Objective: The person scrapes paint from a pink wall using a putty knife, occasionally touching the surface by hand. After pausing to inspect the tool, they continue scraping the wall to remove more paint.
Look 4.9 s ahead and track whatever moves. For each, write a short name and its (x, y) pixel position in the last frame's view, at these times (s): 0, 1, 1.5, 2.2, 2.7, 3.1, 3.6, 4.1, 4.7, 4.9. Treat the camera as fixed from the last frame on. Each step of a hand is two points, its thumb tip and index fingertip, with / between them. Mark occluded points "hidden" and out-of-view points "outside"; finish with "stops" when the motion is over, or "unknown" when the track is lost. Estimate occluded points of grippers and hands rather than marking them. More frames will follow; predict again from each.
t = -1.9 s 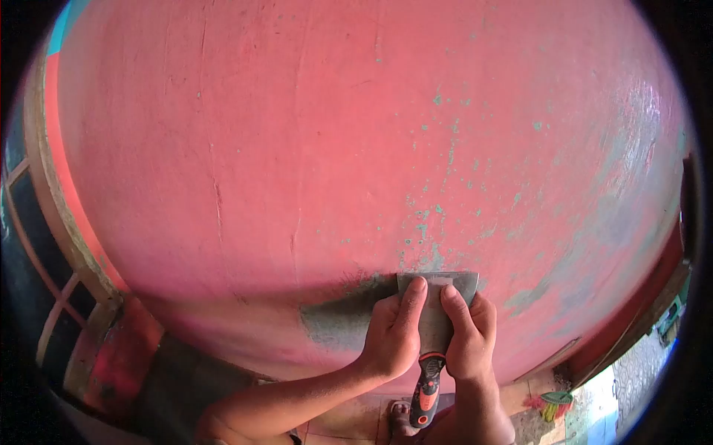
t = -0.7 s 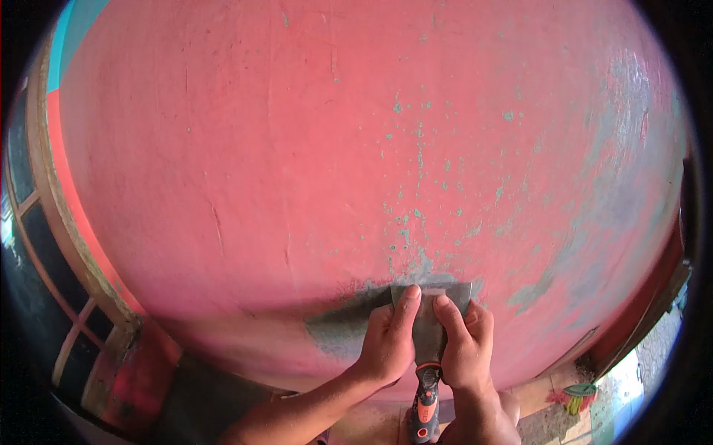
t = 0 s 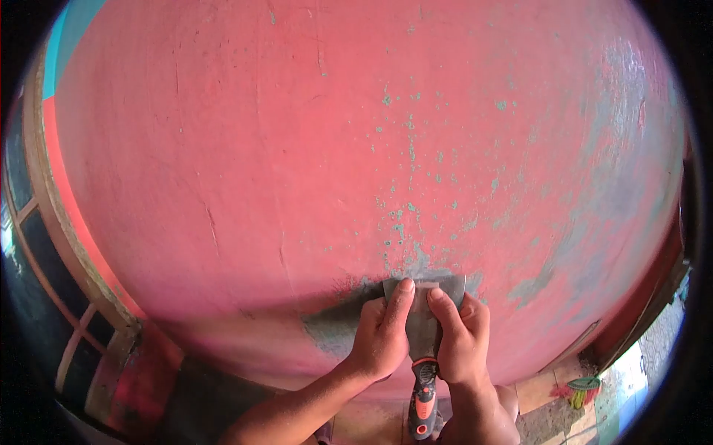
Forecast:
putty knife with black and orange handle: (423, 345) (412, 329) (524, 332) (566, 329) (511, 340) (511, 354) (511, 356) (488, 353) (491, 351) (494, 347)
left hand: (405, 286)/(430, 296) (376, 301)/(386, 310) (411, 355)/(424, 329) (429, 335)/(440, 300) (460, 349)/(462, 319) (471, 352)/(471, 332) (491, 347)/(490, 349) (476, 326)/(487, 332) (480, 324)/(483, 328) (481, 321)/(486, 346)
right hand: (439, 290)/(425, 299) (408, 340)/(405, 323) (509, 324)/(566, 298) (571, 323)/(591, 295) (492, 347)/(528, 302) (489, 361)/(522, 314) (493, 358)/(522, 316) (470, 357)/(502, 317) (476, 357)/(506, 314) (480, 358)/(508, 313)

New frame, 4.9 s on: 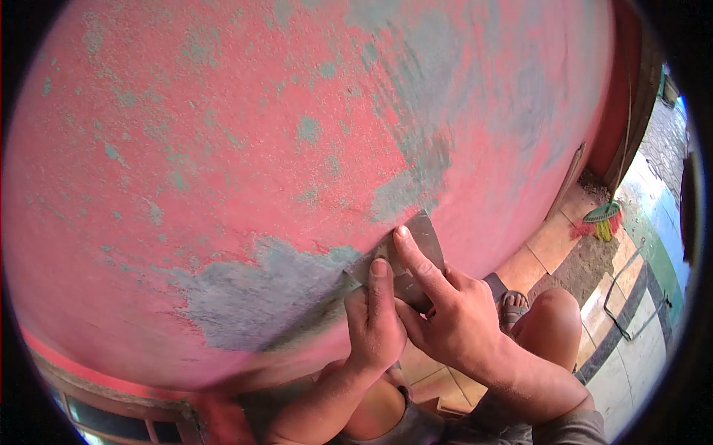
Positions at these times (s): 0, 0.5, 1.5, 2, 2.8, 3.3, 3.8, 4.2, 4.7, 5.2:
putty knife with black and orange handle: (417, 289) (420, 290) (417, 315) (417, 306) (415, 314) (423, 317) stops
left hand: (375, 263)/(407, 290) (379, 269)/(411, 287) (392, 275)/(418, 289) (397, 267)/(419, 280) (385, 277)/(409, 282) (388, 267)/(414, 287) (387, 271)/(418, 274) (391, 270)/(419, 277) (391, 263)/(419, 267) (391, 265)/(425, 274)
right hand: (406, 309)/(405, 238) (410, 306)/(409, 235) (413, 281)/(410, 278) (416, 265)/(410, 272) (405, 275)/(399, 289) (408, 270)/(405, 287) (406, 269)/(402, 284) (408, 266)/(403, 284) (410, 262)/(403, 279) (412, 266)/(409, 284)

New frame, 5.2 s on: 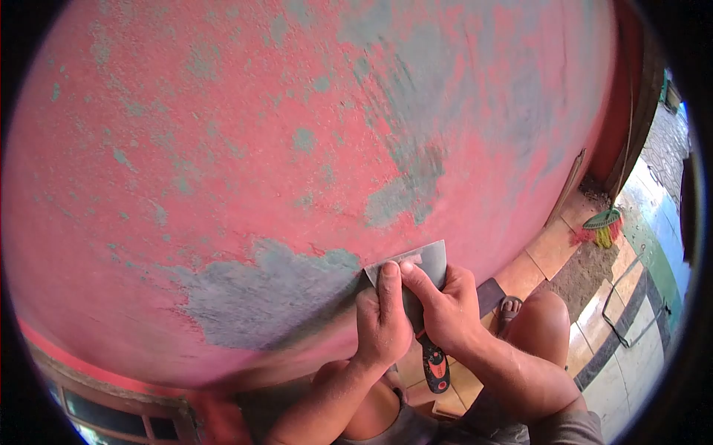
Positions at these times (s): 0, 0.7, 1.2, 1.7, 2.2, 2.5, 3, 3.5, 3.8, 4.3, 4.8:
left hand: (385, 268)/(420, 277) (384, 257)/(412, 283) (384, 266)/(416, 271) (378, 272)/(407, 276) (372, 265)/(410, 283) (383, 277)/(411, 274) (375, 275)/(406, 280) (375, 279)/(404, 286) (374, 275)/(404, 291) (380, 263)/(412, 275) (381, 262)/(416, 270)

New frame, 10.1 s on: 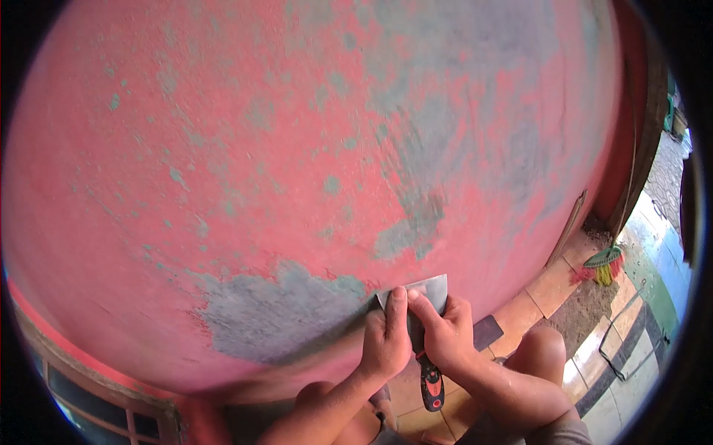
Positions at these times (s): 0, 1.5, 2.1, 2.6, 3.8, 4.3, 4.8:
left hand: (392, 292)/(418, 300) (381, 285)/(411, 301) (380, 287)/(408, 301) (383, 292)/(411, 307) (392, 304)/(414, 317) (392, 301)/(411, 312) (386, 296)/(415, 304)

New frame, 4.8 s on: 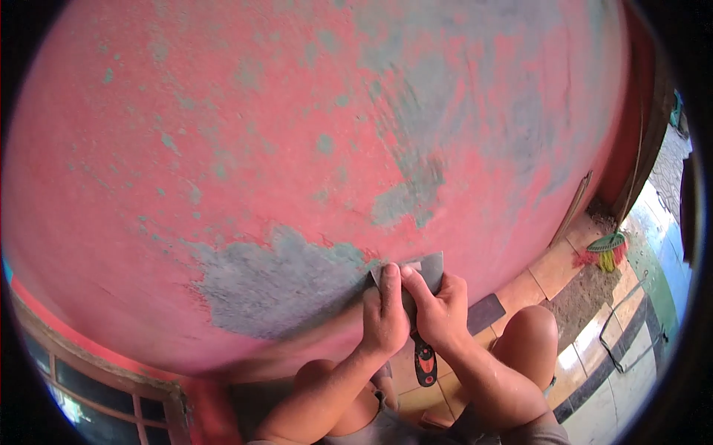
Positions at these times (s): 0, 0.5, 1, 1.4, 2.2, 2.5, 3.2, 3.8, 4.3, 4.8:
putty knife with black and orange handle: (414, 318) (417, 318) (420, 323) (419, 317) (412, 323) (418, 312) (421, 313) (423, 318) (427, 308) (431, 318)
left hand: (386, 267)/(415, 276) (396, 267)/(419, 276) (398, 269)/(417, 286) (396, 266)/(414, 286) (392, 280)/(406, 290) (387, 261)/(414, 270) (399, 269)/(424, 278) (404, 271)/(422, 284) (409, 263)/(423, 282) (411, 272)/(428, 279)
right hand: (407, 272)/(403, 282) (413, 269)/(407, 284) (415, 273)/(411, 288) (414, 271)/(410, 284) (406, 280)/(401, 296) (410, 262)/(409, 283) (418, 268)/(412, 282) (419, 273)/(414, 287) (424, 262)/(418, 279) (427, 273)/(421, 286)

